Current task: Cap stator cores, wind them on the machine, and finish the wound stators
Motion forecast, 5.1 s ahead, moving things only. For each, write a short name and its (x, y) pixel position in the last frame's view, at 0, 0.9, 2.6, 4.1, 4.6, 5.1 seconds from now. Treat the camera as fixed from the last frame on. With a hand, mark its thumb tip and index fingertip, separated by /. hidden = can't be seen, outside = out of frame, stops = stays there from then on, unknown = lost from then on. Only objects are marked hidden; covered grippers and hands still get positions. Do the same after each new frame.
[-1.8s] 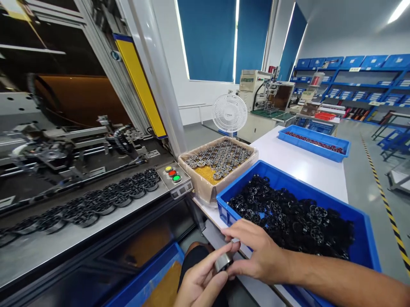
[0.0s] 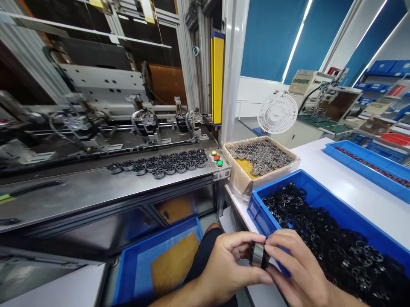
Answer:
silver stator core: (258, 255) (256, 255) (102, 172) stops
left hand: (272, 292)/(264, 242) (271, 297)/(265, 244) (111, 175)/(109, 169) (267, 276)/(264, 235) (272, 289)/(266, 240) (269, 278)/(268, 234)

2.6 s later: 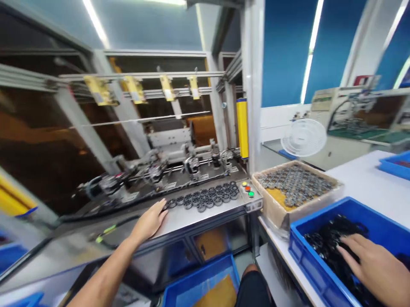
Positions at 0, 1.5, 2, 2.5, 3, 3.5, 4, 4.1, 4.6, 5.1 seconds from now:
silver stator core: hidden (304, 298) (309, 302) (311, 298) (299, 298) (288, 297) (293, 295) (301, 304) (304, 302) outside
black plastic stator cap: hidden (322, 306) outside outside outside (281, 301) (289, 295) (296, 303) (299, 303) outside
left hand: (171, 209)/(169, 204) outside/(313, 283) outside/(317, 290) outside/(318, 283) unknown

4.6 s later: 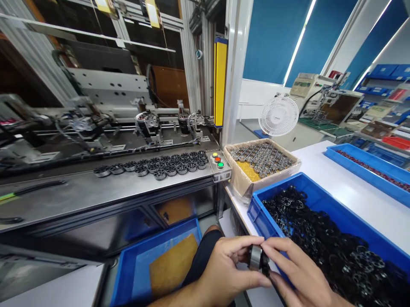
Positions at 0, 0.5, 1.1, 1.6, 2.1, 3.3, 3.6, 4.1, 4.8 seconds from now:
silver stator core: (255, 258) (255, 263) (259, 268) (129, 189) hidden (128, 173) stops
silver stator core: hidden hidden hidden hidden hidden (248, 180) (257, 254) (257, 261) (256, 264)
black plastic stator cap: (249, 256) (249, 261) (253, 265) hidden hidden hidden hidden hidden hidden
black plastic stator cap: (265, 262) (264, 266) (266, 270) (128, 188) hidden hidden hidden hidden hidden
black plastic stator cap: hidden hidden hidden hidden hidden hidden (271, 258) (264, 264) (264, 268)
left hand: (272, 294)/(266, 243) (273, 302)/(267, 248) outside/(275, 256) (138, 190)/(141, 181) (136, 185)/(133, 170) (259, 186)/(255, 173) (268, 287)/(268, 242) (268, 294)/(267, 245) (266, 288)/(269, 247)

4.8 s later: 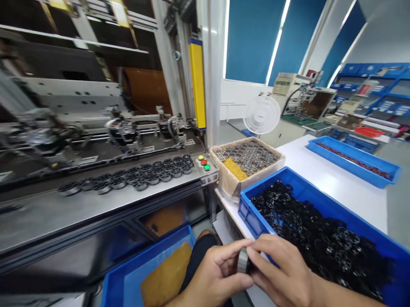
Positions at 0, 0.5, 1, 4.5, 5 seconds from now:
silver stator core: (243, 261) (240, 234) (230, 244) (85, 191) (85, 191)
silver stator core: hidden hidden hidden (230, 213) (244, 262)
black plastic stator cap: (250, 264) (241, 239) (224, 244) hidden hidden
left hand: (251, 283)/(255, 243) (243, 240)/(245, 225) (240, 256)/(240, 231) (238, 223)/(238, 203) (254, 304)/(249, 248)
right hand: (258, 272)/(247, 257) (273, 205)/(272, 204) (271, 208)/(271, 205) (271, 216)/(271, 208) (259, 263)/(248, 256)

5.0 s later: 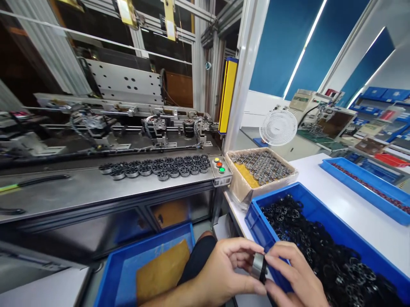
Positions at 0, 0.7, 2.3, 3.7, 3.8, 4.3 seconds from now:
silver stator core: (258, 266) (257, 263) (258, 263) (244, 257) (246, 256) (247, 249)
black plastic stator cap: (264, 269) (264, 266) (268, 269) (239, 259) (240, 257) (241, 248)
left hand: outside/(262, 254) (265, 295)/(262, 250) (266, 286)/(261, 250) (258, 271)/(260, 243) (257, 272)/(261, 239) (259, 269)/(258, 239)
right hand: (272, 270)/(265, 260) (273, 272)/(265, 257) (277, 287)/(269, 265) (271, 224)/(269, 218) (271, 223)/(272, 219) (268, 220)/(270, 222)

